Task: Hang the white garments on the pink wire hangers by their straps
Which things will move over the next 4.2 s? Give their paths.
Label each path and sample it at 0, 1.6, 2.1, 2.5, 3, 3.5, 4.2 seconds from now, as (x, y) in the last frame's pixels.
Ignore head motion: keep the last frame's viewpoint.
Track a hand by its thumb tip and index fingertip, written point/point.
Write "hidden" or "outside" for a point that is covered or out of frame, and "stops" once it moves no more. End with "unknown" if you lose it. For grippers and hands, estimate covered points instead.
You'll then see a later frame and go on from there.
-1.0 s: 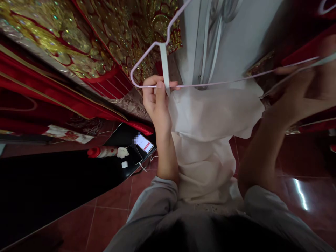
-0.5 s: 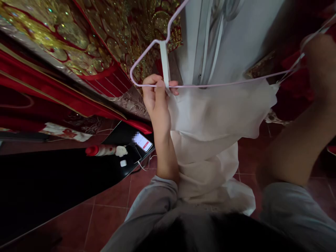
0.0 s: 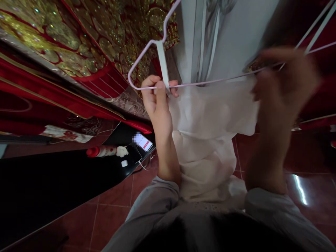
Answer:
white strappy garment: (207, 137) (210, 137) (206, 137) (205, 137) (204, 139) (204, 139) (201, 140)
left hand: (159, 79)/(160, 84) (156, 78)/(164, 82) (160, 80)/(168, 83) (141, 90)/(126, 76) (155, 54)/(152, 35) (61, 34)/(65, 29) (138, 58)/(112, 42)

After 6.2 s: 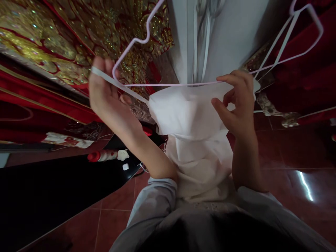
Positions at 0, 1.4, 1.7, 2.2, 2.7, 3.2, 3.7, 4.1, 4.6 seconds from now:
pink wire hanger: (207, 83) (210, 81) (207, 82) (209, 84) (209, 84) (214, 79) (216, 80) (205, 81) (205, 83)
white strappy garment: (197, 140) (205, 136) (198, 136) (193, 138) (196, 138) (203, 137) (204, 138) (196, 139) (194, 138)
left hand: (95, 73)/(101, 61) (154, 83)/(170, 88) (158, 93)/(163, 81) (133, 57)/(123, 50) (126, 67)/(123, 61) (141, 76)/(139, 78) (144, 79)/(142, 81) (150, 86)/(152, 84) (84, 77)/(78, 60)
right hand: (214, 104)/(217, 81) (293, 71)/(316, 42) (220, 90)/(224, 75) (220, 92)/(223, 81) (219, 96)/(222, 85) (282, 67)/(319, 32) (276, 50)/(290, 12) (211, 100)/(214, 81) (216, 96)/(219, 81)

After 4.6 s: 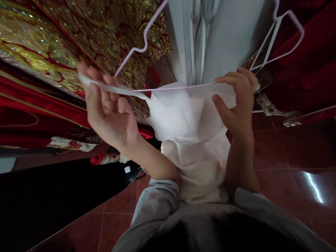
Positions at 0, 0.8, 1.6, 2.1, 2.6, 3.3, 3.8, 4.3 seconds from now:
pink wire hanger: (202, 85) (202, 83) (206, 85) (209, 86) (210, 84) (212, 86) (216, 85) (213, 86)
white strappy garment: (193, 140) (202, 140) (203, 139) (204, 142) (202, 140) (197, 141) stops
left hand: (86, 85)/(81, 69) (151, 88)/(160, 90) (153, 88)/(161, 93) (153, 88)/(161, 94) (155, 88)/(164, 94) (113, 83)/(115, 75) (138, 94)/(123, 75) (145, 67)/(128, 57)
right hand: (214, 98)/(216, 83) (249, 74)/(255, 51) (281, 57)/(273, 64) (262, 68)/(258, 62) unknown

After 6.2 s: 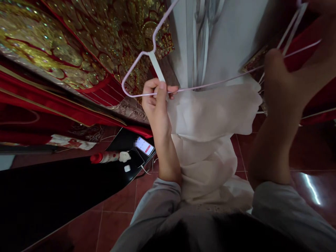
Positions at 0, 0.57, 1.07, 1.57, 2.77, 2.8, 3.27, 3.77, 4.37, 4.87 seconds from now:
pink wire hanger: (215, 83) (206, 89) (202, 89) (207, 86) (218, 84) (219, 83) (216, 86) (218, 86) (216, 80) (215, 84)
white strappy garment: (206, 140) (201, 144) (198, 144) (204, 142) (207, 142) (207, 142) (200, 142) (201, 142) (203, 141) (206, 140)
left hand: (162, 79)/(162, 87) (146, 82)/(161, 92) (127, 93)/(125, 87) (153, 87)/(163, 95) (160, 89)/(168, 96) (160, 89)/(168, 96) (125, 103)/(127, 94) (161, 62)/(153, 56) (148, 85)/(153, 87) (147, 85)/(148, 89)
right hand: (260, 64)/(283, 15) (205, 106)/(206, 87) (202, 108)/(203, 87) (262, 74)/(287, 44) unknown

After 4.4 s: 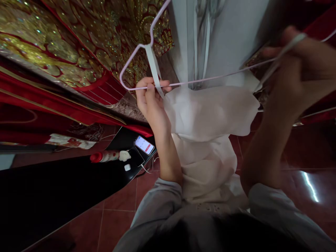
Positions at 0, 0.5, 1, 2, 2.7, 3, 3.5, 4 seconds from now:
pink wire hanger: (218, 77) (217, 81) (215, 80) (212, 84) (215, 79) (211, 81) (214, 82) (216, 84)
left hand: (148, 82)/(153, 84) (147, 82)/(148, 86) (150, 82)/(153, 87) (117, 85)/(127, 80) (156, 84)/(167, 92) (153, 83)/(164, 92) (155, 89)/(162, 86) (153, 75)/(145, 65)

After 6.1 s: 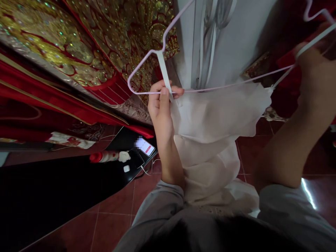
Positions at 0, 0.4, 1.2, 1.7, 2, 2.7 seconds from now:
pink wire hanger: (223, 86) (223, 87) (214, 89) (203, 87) (213, 86) (227, 85)
white strappy garment: (213, 142) (212, 140) (209, 144) (206, 141) (213, 143) (215, 142)
left hand: (166, 85)/(171, 86) (165, 85)/(170, 89) (157, 81)/(167, 92) (147, 81)/(157, 80) (167, 77)/(177, 88) (173, 83)/(182, 92)

